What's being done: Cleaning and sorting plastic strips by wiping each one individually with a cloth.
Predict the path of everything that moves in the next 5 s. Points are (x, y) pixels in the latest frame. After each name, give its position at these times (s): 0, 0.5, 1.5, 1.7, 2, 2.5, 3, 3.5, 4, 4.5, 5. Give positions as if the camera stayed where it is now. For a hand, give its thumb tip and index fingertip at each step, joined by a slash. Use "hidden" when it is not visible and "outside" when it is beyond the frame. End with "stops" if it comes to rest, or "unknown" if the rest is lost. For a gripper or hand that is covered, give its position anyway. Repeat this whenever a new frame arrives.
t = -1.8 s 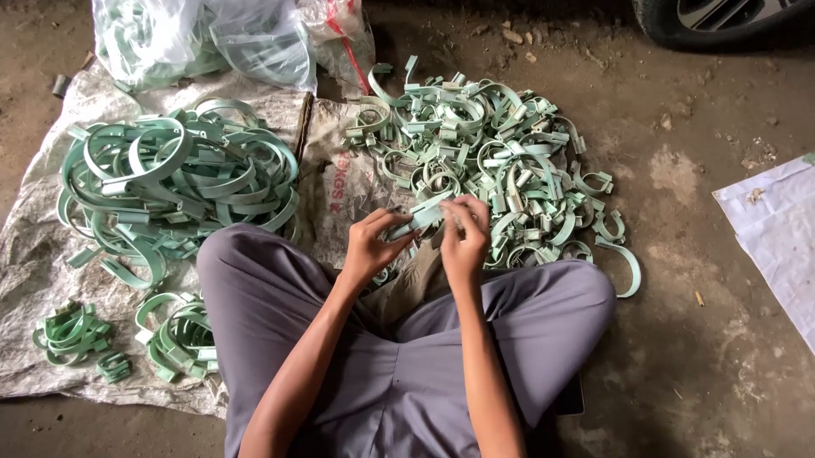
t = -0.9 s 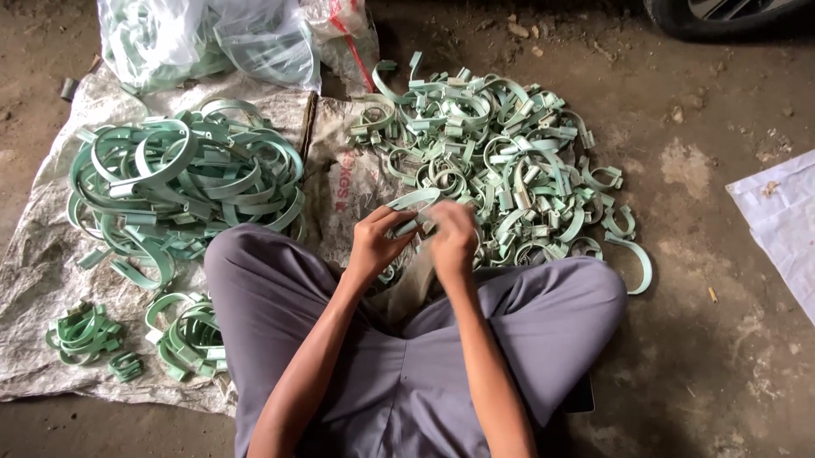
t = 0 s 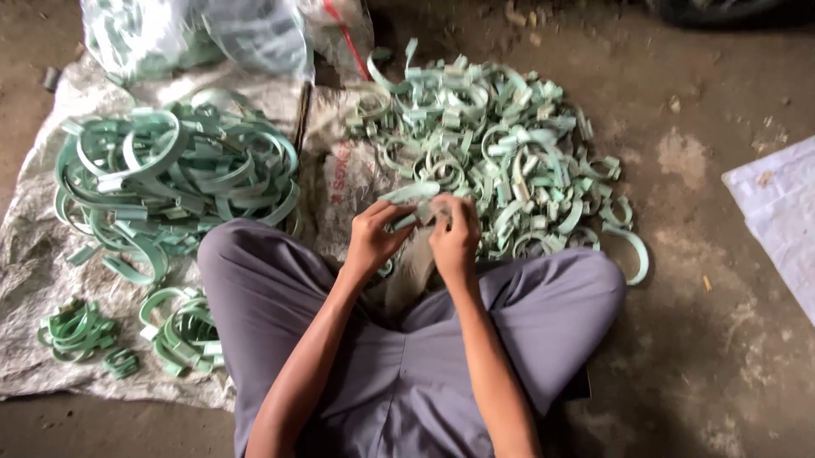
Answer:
curved mint-green plastic strip: (409, 196) (415, 192) (431, 211) (438, 211) (451, 221) (453, 218) (435, 215) (414, 213) (424, 210) (425, 210) (420, 213)
brown wiping cloth: (413, 265) (411, 264) (426, 259) (426, 260) (431, 263) (429, 271) (425, 264) (404, 272) (412, 261) (415, 271) (408, 283)
left hand: (416, 221)/(416, 210) (415, 218)/(413, 205) (412, 217)/(407, 204) (421, 224)/(422, 206) (436, 240)/(436, 216) (442, 240)/(443, 216) (428, 229)/(429, 209) (416, 219)/(420, 202) (419, 222)/(421, 205) (421, 224)/(424, 207) (422, 221)/(426, 200)
right hand: (445, 210)/(436, 203) (424, 212)/(435, 203) (471, 197)/(469, 189) (483, 195)/(478, 188) (489, 199)/(484, 196) (487, 203)/(479, 196) (462, 200)/(462, 197) (433, 214)/(420, 207) (453, 208)/(440, 201) (451, 209)/(440, 205) (431, 218)/(415, 217)

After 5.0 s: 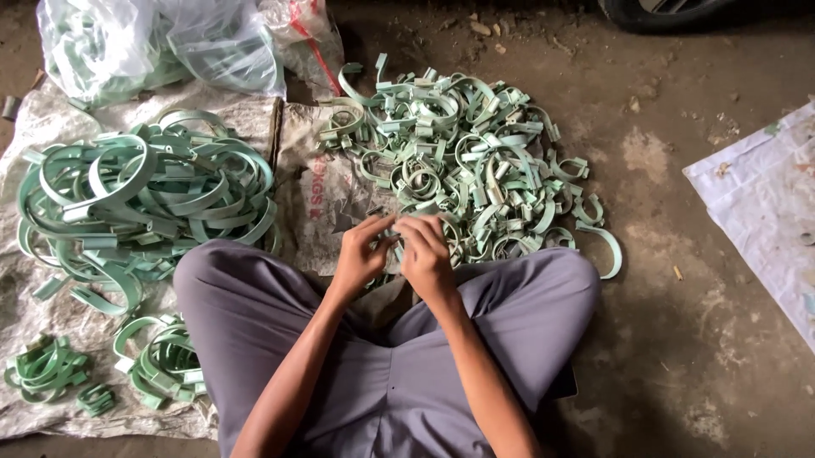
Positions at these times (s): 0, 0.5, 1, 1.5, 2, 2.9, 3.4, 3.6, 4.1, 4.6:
curved mint-green plastic strip: (396, 225) (394, 223) (404, 222) (412, 224) (410, 224) (419, 230) (423, 237) (424, 236) (425, 225) (428, 227)
brown wiping cloth: (388, 295) (391, 283) (396, 271) (405, 274) (404, 272) (405, 274) (409, 277) (408, 277) (417, 275) (420, 274)
left hand: (399, 232)/(401, 212) (398, 236)/(398, 217) (398, 234)/(400, 215) (404, 236)/(405, 217) (403, 237)/(405, 218) (406, 245)/(406, 221) (406, 255)/(407, 233) (405, 254)/(407, 231) (405, 242)/(405, 221) (413, 244)/(412, 223)
right hand: (408, 229)/(392, 230) (417, 227)/(402, 227) (434, 219)/(420, 218) (441, 217)/(429, 217) (439, 220)/(424, 220) (459, 209)/(454, 198) (468, 209)/(458, 196) (474, 209)/(466, 198) stops

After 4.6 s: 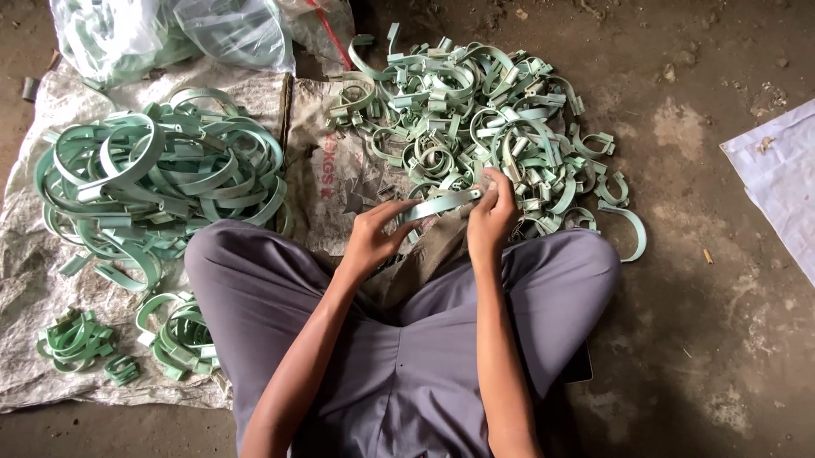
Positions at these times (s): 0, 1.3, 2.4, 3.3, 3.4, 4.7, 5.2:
curved mint-green plastic strip: (439, 204) (409, 199) (420, 200) (414, 202) (410, 200) (394, 224) (380, 227)
brown wiping cloth: (430, 252) (402, 258) (421, 247) (415, 254) (409, 258) (397, 287) (384, 296)
left hand: (422, 221)/(422, 199) (401, 209)/(400, 195) (397, 208)/(403, 192) (409, 213)/(407, 195) (404, 209)/(402, 195) (401, 230)/(395, 216) (382, 239)/(375, 226)
right hand: (493, 187)/(482, 173) (430, 197)/(422, 188) (464, 179)/(470, 174) (444, 188)/(449, 180) (434, 195)/(431, 193) (420, 210)/(419, 201) (415, 210)/(412, 205)

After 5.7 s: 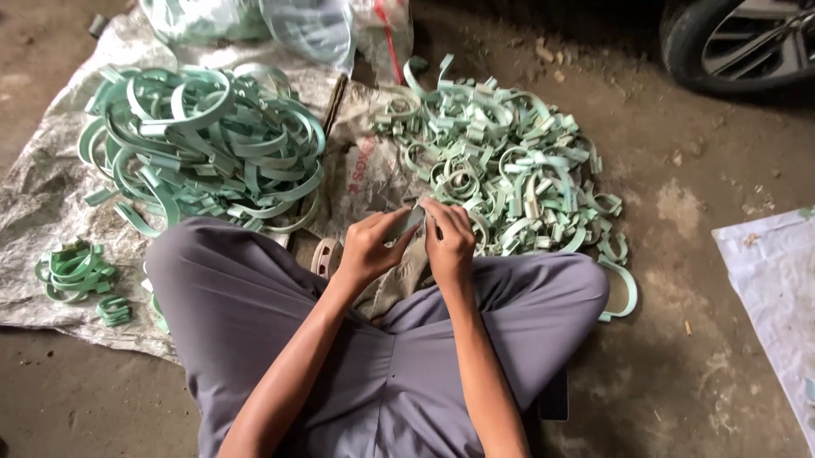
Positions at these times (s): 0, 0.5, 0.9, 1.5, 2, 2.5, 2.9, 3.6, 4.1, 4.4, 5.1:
curved mint-green plastic strip: (410, 220) (413, 205) (407, 185) (428, 197) (423, 198) (420, 189) (421, 191) (421, 196) (416, 204) stops
brown wiping cloth: (400, 277) (405, 256) (409, 252) (413, 250) (413, 254) (419, 249) (413, 255) (416, 253) (409, 260) (409, 261) (411, 267)
left hand: (416, 227)/(413, 211) (415, 211)/(415, 196) (409, 193)/(408, 177) (432, 205)/(432, 185) (429, 207)/(429, 189) (421, 196)/(420, 181) (422, 197)/(422, 182) (427, 204)/(426, 188) (425, 211)/(426, 196) (425, 213)/(426, 197) (418, 210)/(420, 195)
right hand: (426, 208)/(420, 204) (430, 199)/(425, 187) (439, 209)/(440, 189) (454, 196)/(459, 194) (452, 197)/(455, 196) (457, 198)/(458, 199) (449, 206)/(450, 208) (462, 202)/(462, 203) (445, 202)/(447, 201) (450, 201)/(451, 201) (452, 196)/(454, 200)

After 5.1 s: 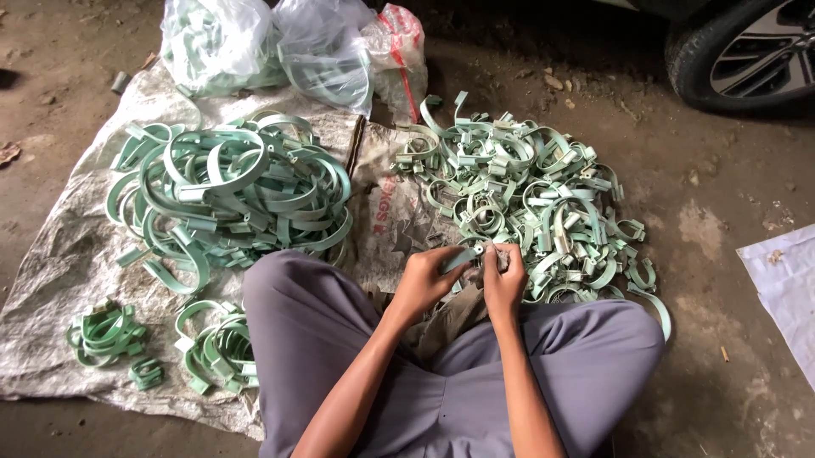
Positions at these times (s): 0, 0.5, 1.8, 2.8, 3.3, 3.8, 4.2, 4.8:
curved mint-green plastic strip: (460, 258) (465, 264) (467, 260) (479, 273) (485, 282) (484, 270) (486, 276) (480, 273)
left hand: (466, 266)/(466, 250) (473, 271)/(473, 256) (472, 270)/(470, 255) (484, 286)/(481, 271) (493, 294)/(486, 278) (490, 281)/(487, 265) stops
right hand: (492, 245)/(494, 247) (491, 239)/(494, 240) (486, 246)/(486, 246) (496, 262)/(497, 261) (511, 261)/(512, 258) (512, 263)/(515, 257) (509, 262)/(512, 255) (503, 262)/(504, 257)

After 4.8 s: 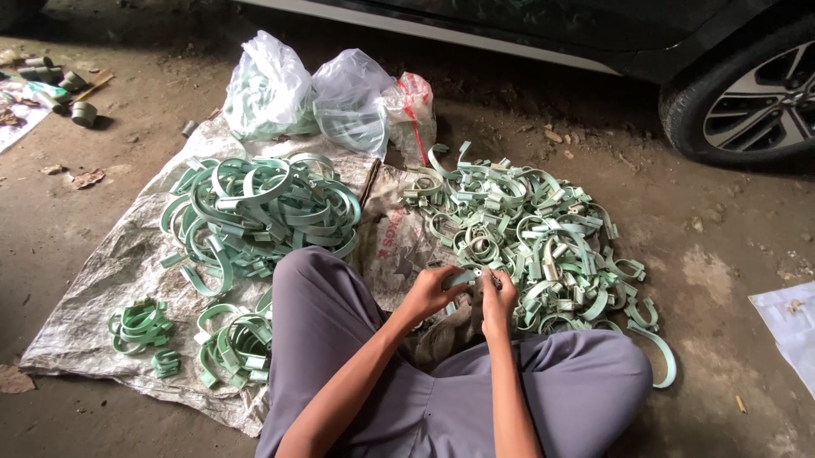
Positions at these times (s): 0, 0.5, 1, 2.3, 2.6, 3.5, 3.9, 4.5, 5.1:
curved mint-green plastic strip: (460, 277) (460, 277) (460, 279) (452, 240) (463, 245) (426, 225) (432, 232) (423, 251) (381, 270)
brown wiping cloth: (450, 328) (448, 328) (449, 329) (461, 288) (464, 287) (472, 299) (472, 300) (460, 330) (438, 331)
left hand: (467, 288)/(465, 274) (467, 286)/(465, 273) (466, 288)/(464, 276) (452, 247)/(449, 234) (460, 257)/(462, 240) (456, 258)/(471, 258) (464, 267)/(478, 270) (458, 286)/(471, 289) (425, 294)/(430, 280)
right hand: (485, 273)/(487, 269) (484, 271)/(485, 270) (485, 272)/(486, 269) (492, 234)/(490, 232) (499, 238)/(498, 238) (502, 256)/(492, 257) (508, 251)/(502, 252) (503, 267)/(509, 265) (480, 268)/(477, 261)

